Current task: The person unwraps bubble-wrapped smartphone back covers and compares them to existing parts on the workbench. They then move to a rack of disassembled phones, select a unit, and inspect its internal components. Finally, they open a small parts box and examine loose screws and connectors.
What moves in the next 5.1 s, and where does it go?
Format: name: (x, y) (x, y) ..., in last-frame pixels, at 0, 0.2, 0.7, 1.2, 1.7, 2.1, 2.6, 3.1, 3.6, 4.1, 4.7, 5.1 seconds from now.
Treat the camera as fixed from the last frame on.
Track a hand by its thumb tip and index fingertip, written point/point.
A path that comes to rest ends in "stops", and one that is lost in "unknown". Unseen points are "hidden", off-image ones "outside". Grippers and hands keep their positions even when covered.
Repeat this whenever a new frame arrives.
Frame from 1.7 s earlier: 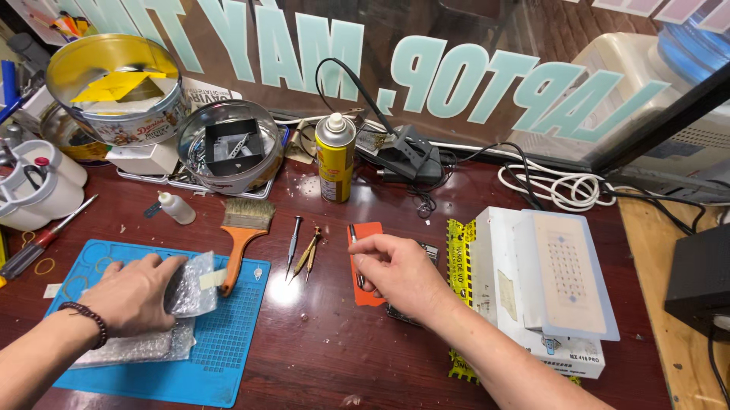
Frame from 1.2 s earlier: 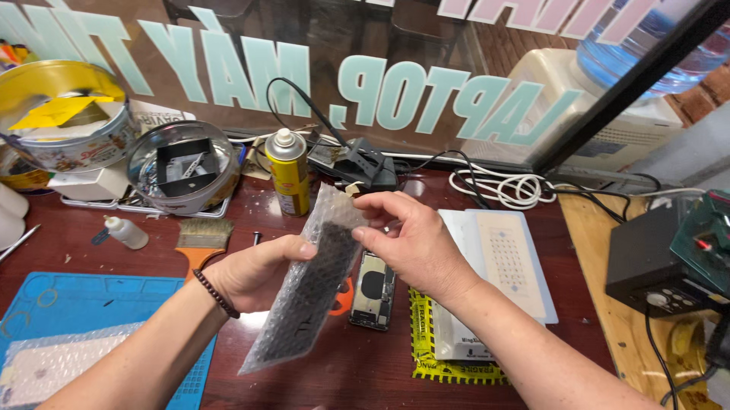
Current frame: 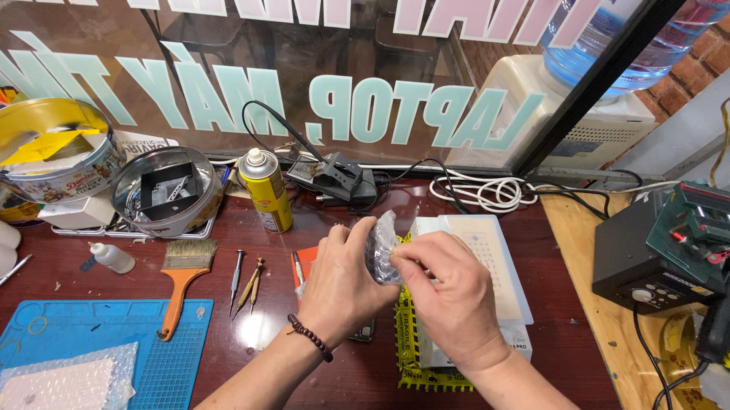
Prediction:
black phone back cover: (383, 257) (378, 250) (379, 249) (365, 270) (373, 267) (373, 265) (371, 254) (376, 232) (332, 241) (381, 277) (412, 264) (404, 262)
bubble wrap sleeve marked with pen: (383, 248) (382, 244) (381, 245) (367, 271) (374, 279) (367, 268) (337, 263) (191, 273) (211, 278) (202, 280) stops
left hand: (389, 282)/(371, 216) (385, 280)/(369, 210) (379, 277)/(364, 210) (372, 249)/(361, 248) (366, 253)/(361, 249) (372, 271)/(355, 231) (305, 304)/(309, 226) (189, 302)/(200, 289) (201, 255)/(192, 243) (334, 223)/(404, 281) (371, 235)/(432, 260) (363, 238)/(414, 265)
right hand: (400, 260)/(399, 253) (411, 247)/(417, 214) (395, 236)/(391, 241) (379, 257)/(377, 261) (392, 260)/(380, 260) (385, 261)/(381, 260) (419, 240)/(408, 244) (439, 230)/(429, 232) (399, 232)/(390, 239) (446, 227)/(439, 238) (459, 240)/(468, 217) (385, 315)/(386, 277)

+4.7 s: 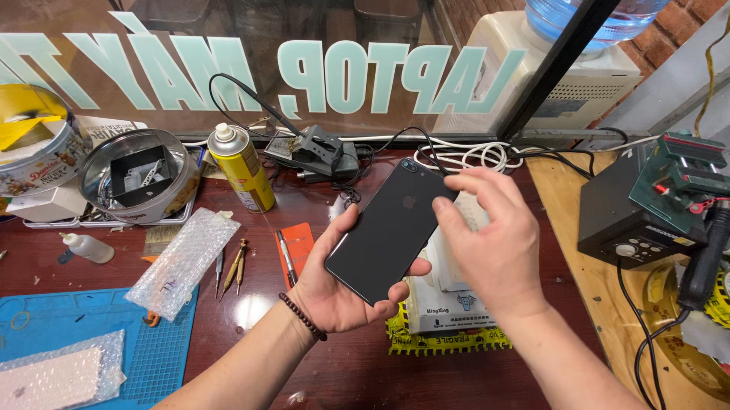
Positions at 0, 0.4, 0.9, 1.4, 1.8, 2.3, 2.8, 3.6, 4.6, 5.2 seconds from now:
black phone back cover: (390, 230) (384, 229) (366, 237) (395, 196) (403, 205) (394, 199) (396, 200) (413, 211) (365, 230) (356, 234)
left hand: (350, 207)/(413, 227) (343, 210)/(396, 234) (333, 202)/(390, 230) (412, 235)/(360, 184) (358, 209)/(369, 197) (352, 206)/(365, 191) (354, 212)/(370, 193) (399, 238)/(403, 212) (340, 234)/(335, 213) (342, 236)/(347, 218)
right hand: (438, 205)/(447, 181) (365, 283)/(367, 247) (374, 232)/(386, 167) (433, 183)/(399, 193) (436, 182)/(410, 186) (439, 183)/(408, 179) (437, 189)/(410, 178) (428, 206)/(411, 199) (395, 218)/(376, 212) (360, 240)/(364, 203)

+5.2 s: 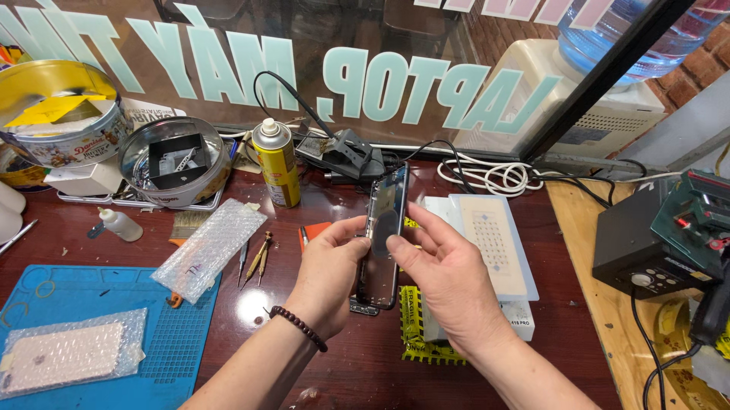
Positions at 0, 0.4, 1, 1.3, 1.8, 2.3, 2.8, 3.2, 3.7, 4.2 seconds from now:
black phone back cover: (384, 237) (388, 239) (433, 250) (440, 248) (434, 240) (438, 229) (436, 222) (361, 258) (277, 310) (264, 330)
left hand: (368, 238)/(374, 222) (373, 247)/(378, 231) (404, 253)/(411, 240) (410, 252)/(414, 239) (392, 242)/(400, 229) (392, 234)/(398, 220) (390, 229)/(400, 217) (369, 249)/(364, 249) (295, 340)/(258, 309) (117, 349)/(118, 306)
right hand: (395, 242)/(397, 207) (390, 247)/(393, 220) (459, 253)/(436, 245) (464, 256)/(441, 245) (463, 247)/(440, 235) (467, 238)/(444, 225) (464, 234)/(441, 221) (365, 292)/(355, 267) (372, 292)/(365, 284) (361, 283)/(350, 273)

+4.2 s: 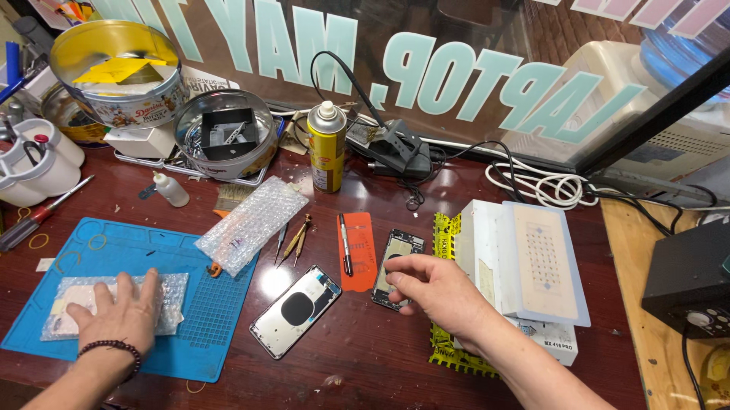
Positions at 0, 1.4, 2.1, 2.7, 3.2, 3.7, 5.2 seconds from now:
rose gold phone back cover: (111, 306) (440, 194) (470, 209) (467, 217) (477, 227) (479, 234) (358, 268)
plain bubble wrap sleeve: (114, 305) (431, 190) (463, 201) (460, 209) (467, 218) (474, 228) (354, 270)
left hand: (152, 308)/(156, 267) (275, 125)/(352, 129) (306, 149)/(345, 145) (330, 170)/(353, 165) (338, 180)/(355, 183) (343, 199)/(352, 193) (409, 231)/(414, 238)
right hand: (396, 280)/(384, 268) (444, 241)/(420, 229) (499, 225)/(464, 215) (496, 224)/(472, 221) (507, 225)/(486, 223) (520, 220)/(518, 204) (438, 224)/(446, 231)

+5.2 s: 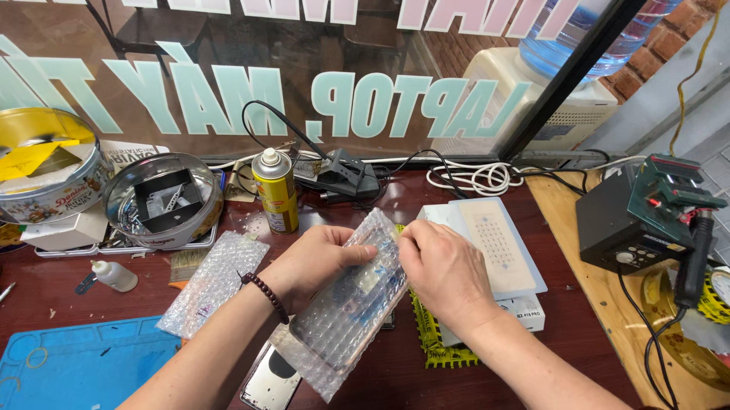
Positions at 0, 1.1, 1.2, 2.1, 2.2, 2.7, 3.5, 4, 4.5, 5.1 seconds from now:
bubble wrap sleeve marked with pen: (212, 284) (212, 284) (212, 284) (212, 284) (212, 284) (212, 284) (212, 284) (212, 284) (212, 284) (201, 258)
rose gold phone back cover: (348, 302) (339, 321) (346, 323) (325, 313) (326, 313) (333, 267) (332, 272) (336, 272) (330, 260) (340, 249)
plain bubble wrap sleeve: (344, 305) (362, 330) (373, 336) (318, 317) (317, 318) (321, 266) (319, 273) (316, 276) (258, 288) (177, 320)
left hand: (377, 249)/(383, 254) (358, 277)/(362, 265) (360, 280)/(363, 265) (339, 270)/(344, 267) (340, 269)/(341, 258) (341, 301)/(296, 219) (326, 307)/(304, 230) (321, 312)/(310, 228) (275, 328)/(249, 234) (202, 352)/(145, 290)
right hand: (402, 236)/(410, 240) (423, 223)/(422, 225) (398, 257)/(401, 249) (385, 226)/(363, 232) (370, 244)/(354, 247) (352, 231)/(347, 228) (358, 260)/(347, 250) (358, 252)/(349, 260) (379, 232)/(367, 246) (390, 237)/(376, 243)

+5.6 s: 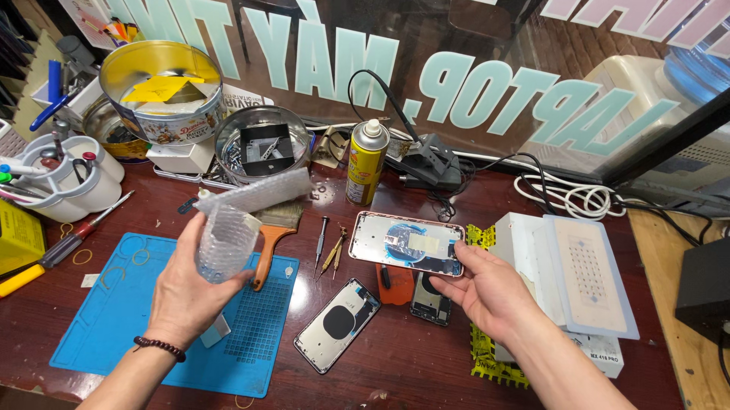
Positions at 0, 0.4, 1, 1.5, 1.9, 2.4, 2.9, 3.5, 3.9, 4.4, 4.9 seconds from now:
bubble wrap sleeve marked with pen: (257, 191) (253, 186) (275, 212) stops
rose gold phone back cover: (407, 243) (407, 238) (402, 240) (419, 237) (419, 234) (423, 233) (417, 232) (418, 234) (422, 238) (427, 255) (440, 252)
plain bubble wrap sleeve: (226, 243) (274, 217) (265, 253) stops
left hand: (249, 274)/(199, 211) (284, 257)/(254, 184) (370, 239)/(374, 234) (391, 241)/(397, 231) (387, 241)/(394, 231) (391, 239)/(396, 226) (391, 243)/(390, 226) (392, 244)/(394, 227) (398, 250)/(398, 232) (403, 263)/(405, 247) (337, 218)/(335, 201)
right hand: (463, 244)/(444, 247) (464, 246)/(445, 246) (456, 247)/(451, 242) (441, 245)/(449, 233) (494, 237)/(494, 220) (474, 251)/(470, 231) (478, 259)/(462, 230) (473, 263)/(461, 231) (467, 254)/(494, 210) (467, 251)/(455, 244) (495, 239)/(469, 244)

